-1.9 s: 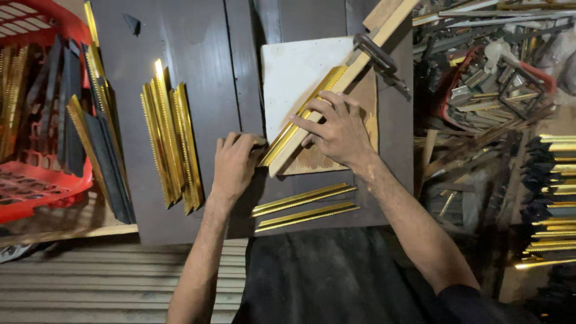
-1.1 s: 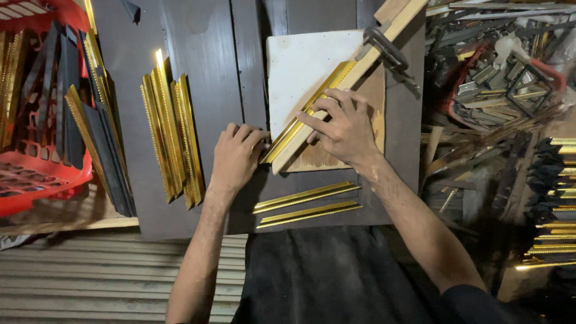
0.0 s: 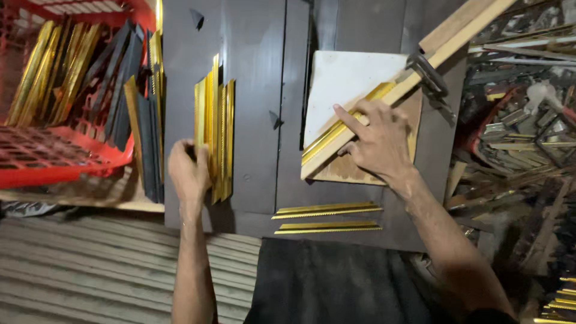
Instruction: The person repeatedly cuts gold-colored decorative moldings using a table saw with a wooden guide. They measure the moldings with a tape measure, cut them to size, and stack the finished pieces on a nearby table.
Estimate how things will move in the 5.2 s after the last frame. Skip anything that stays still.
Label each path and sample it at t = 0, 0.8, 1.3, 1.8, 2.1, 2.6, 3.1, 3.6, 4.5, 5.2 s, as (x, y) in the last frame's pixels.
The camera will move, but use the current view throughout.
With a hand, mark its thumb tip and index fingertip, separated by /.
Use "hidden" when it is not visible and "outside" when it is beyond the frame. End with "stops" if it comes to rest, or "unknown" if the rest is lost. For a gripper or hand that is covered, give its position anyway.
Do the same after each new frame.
wooden saw sled with clamped diagonal guide: (363, 117) (367, 126) (368, 105) (374, 47) (367, 118) (368, 118) (368, 118) (370, 104) (371, 116) (371, 116)
gold molding strip: (347, 122) (328, 210) (328, 210) (328, 210) (328, 210) hidden hidden hidden hidden hidden
gold molding strip: (201, 121) (274, 164) (350, 114) (357, 46) (350, 128) (323, 229) (334, 220) (334, 220) hidden hidden
gold molding strip: hidden hidden hidden (214, 106) (212, 123) (183, 126) (305, 137) (354, 109) (333, 160) hidden
gold molding strip: hidden hidden hidden hidden hidden (216, 120) (216, 120) (216, 120) (204, 110) (318, 130)
left hand: (204, 147)/(193, 144) (265, 168)/(258, 168) (310, 146)/(305, 139) (225, 120)/(209, 113) (223, 144)/(211, 143) (201, 138)/(176, 133) (282, 150)/(270, 149) (310, 150)/(306, 141) (218, 136)/(207, 131) (292, 154)/(286, 146)
right hand: (346, 140)/(339, 115) (327, 153)/(319, 149) (350, 140)/(342, 117) (353, 67)/(339, 59) (361, 141)/(343, 126) (332, 208)/(328, 195) (346, 125)/(332, 118) (352, 130)/(337, 119) (346, 167)/(336, 154) (359, 111)/(345, 101)

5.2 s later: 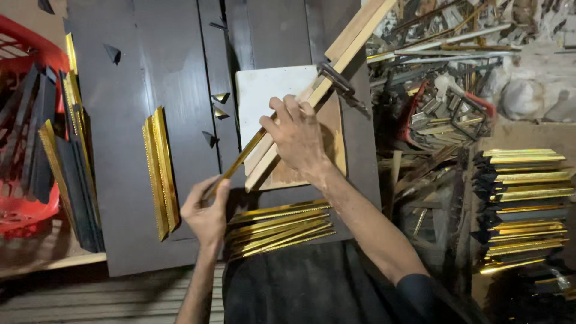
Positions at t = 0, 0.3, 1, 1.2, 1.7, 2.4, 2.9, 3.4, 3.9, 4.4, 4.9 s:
wooden saw sled with clamped diagonal guide: (291, 128) (289, 121) (285, 63) (290, 107) (289, 115) (290, 114) (284, 58) (288, 122) (288, 122) (288, 117) (284, 63)
gold molding strip: (245, 153) (278, 125) (272, 65) (278, 109) (263, 199) hidden hidden hidden hidden hidden hidden
gold molding strip: (153, 178) (153, 178) (166, 146) (165, 152) (138, 177) (278, 121) (270, 69) (283, 128) hidden hidden hidden
gold molding strip: (167, 167) (167, 167) (167, 167) (167, 167) (167, 167) (167, 167) (162, 131) (150, 156) (195, 204) (276, 123) (265, 64)
left hand: (223, 181)/(216, 174) (247, 164)/(242, 163) (165, 154)/(154, 156) (162, 153)/(150, 155) (150, 182)/(161, 178) (247, 161)/(240, 158) (182, 141)/(180, 142) (158, 175)/(151, 174) (219, 189)/(221, 177) (244, 168)/(239, 161) (173, 149)/(174, 147)
right hand: (280, 128)/(265, 122) (278, 151)/(270, 125) (274, 85)/(258, 75) (282, 131)/(264, 104) (276, 198)/(265, 186) (273, 141)/(271, 117) (272, 86)/(256, 78) (281, 150)/(273, 134) (249, 191)/(243, 182) (275, 143)/(269, 121) (266, 88)/(254, 80)

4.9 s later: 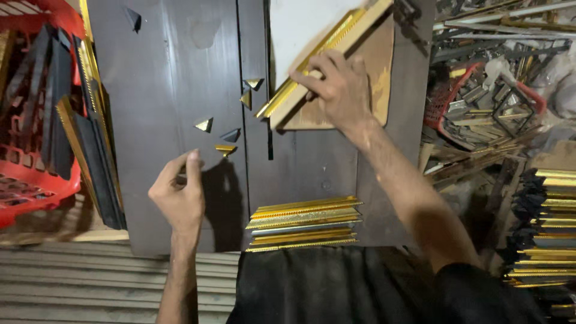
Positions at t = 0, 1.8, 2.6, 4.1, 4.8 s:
wooden saw sled with clamped diagonal guide: (331, 61) (323, 125) stops
bundle of mitered gold moldings: (304, 224) hidden (411, 251) hidden hidden
left hand: (197, 155)/(197, 151) (283, 212)/(296, 181) (338, 267)/(352, 223) (446, 215)/(439, 204) (41, 112)/outside
right hand: (304, 86)/(292, 77) (326, 265)/(318, 241) (417, 254)/(451, 258) (531, 142)/(533, 133) (392, 156)/(388, 147)

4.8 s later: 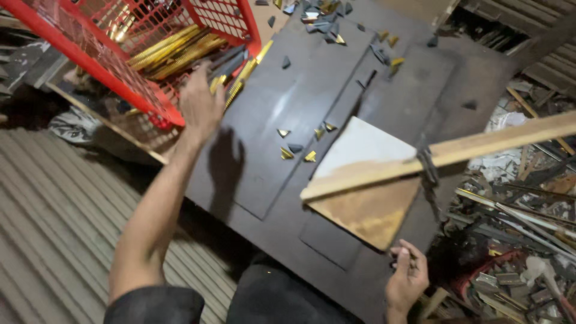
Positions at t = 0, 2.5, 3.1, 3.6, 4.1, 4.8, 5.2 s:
bunch of gold and black moldings: (176, 51) (234, 86) (219, 75) (227, 124) (269, 158) (252, 139) (252, 142)
left hand: (224, 80)/(209, 54) (242, 107)/(226, 90) (233, 94)/(221, 73) (253, 127)/(240, 117) (274, 151)/(276, 145) (233, 124)/(271, 147) (231, 131)/(225, 120)

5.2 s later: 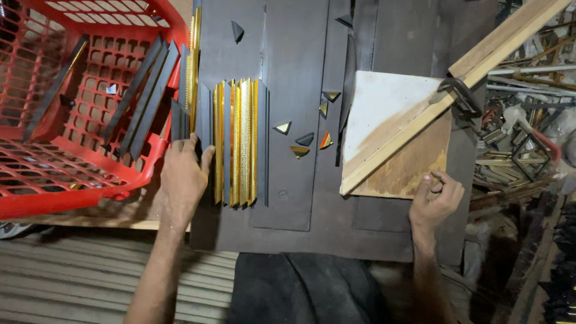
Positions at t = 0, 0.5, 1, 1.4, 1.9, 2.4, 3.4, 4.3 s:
wooden saw sled with clamped diagonal guide: (398, 135) (398, 135) (398, 135) (398, 135) (398, 135) (398, 135) (397, 136) (405, 148)
gold molding strip: (204, 135) (220, 135) (279, 155) (260, 43) (316, 184) (334, 182) (389, 141) (371, 200)
gold molding strip: hidden hidden hidden hidden (219, 146) (219, 146) (219, 146) (215, 124)
left hand: (207, 145)/(190, 133) (226, 144)/(213, 119) (275, 155)/(279, 146) (245, 59)/(234, 52) (303, 203)/(297, 189) (320, 204)/(315, 189) (338, 183)/(333, 175) (212, 165)/(206, 161)
right hand: (427, 175)/(436, 172) (428, 173)/(435, 171) (429, 175)/(438, 171) (429, 175)/(437, 173) (402, 167)/(409, 151) (382, 163)/(385, 146) (374, 159)/(363, 150) (374, 190)/(366, 189)

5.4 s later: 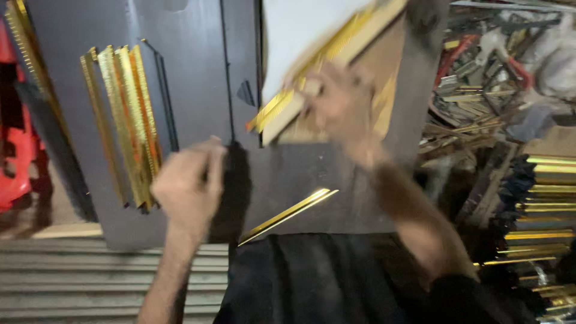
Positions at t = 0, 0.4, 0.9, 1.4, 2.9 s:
wooden saw sled with clamped diagonal guide: (331, 67) (329, 92) (325, 104) (322, 110) (327, 115)
gold molding strip: (311, 70) (313, 103) (283, 211) (288, 211) (288, 211)
gold molding strip: (102, 128) (108, 126) (170, 149) (307, 116) hidden
gold molding strip: hidden hidden hidden (125, 140) (283, 143)
left hand: (217, 148)/(213, 146) (120, 147)/(104, 144) (164, 180)/(144, 170) (262, 160)/(254, 148) (258, 170)/(251, 155)
right hand: (304, 99)/(287, 84) (310, 124)/(288, 102) (273, 207)/(268, 192) (303, 133)/(303, 110) (269, 142)/(268, 137)

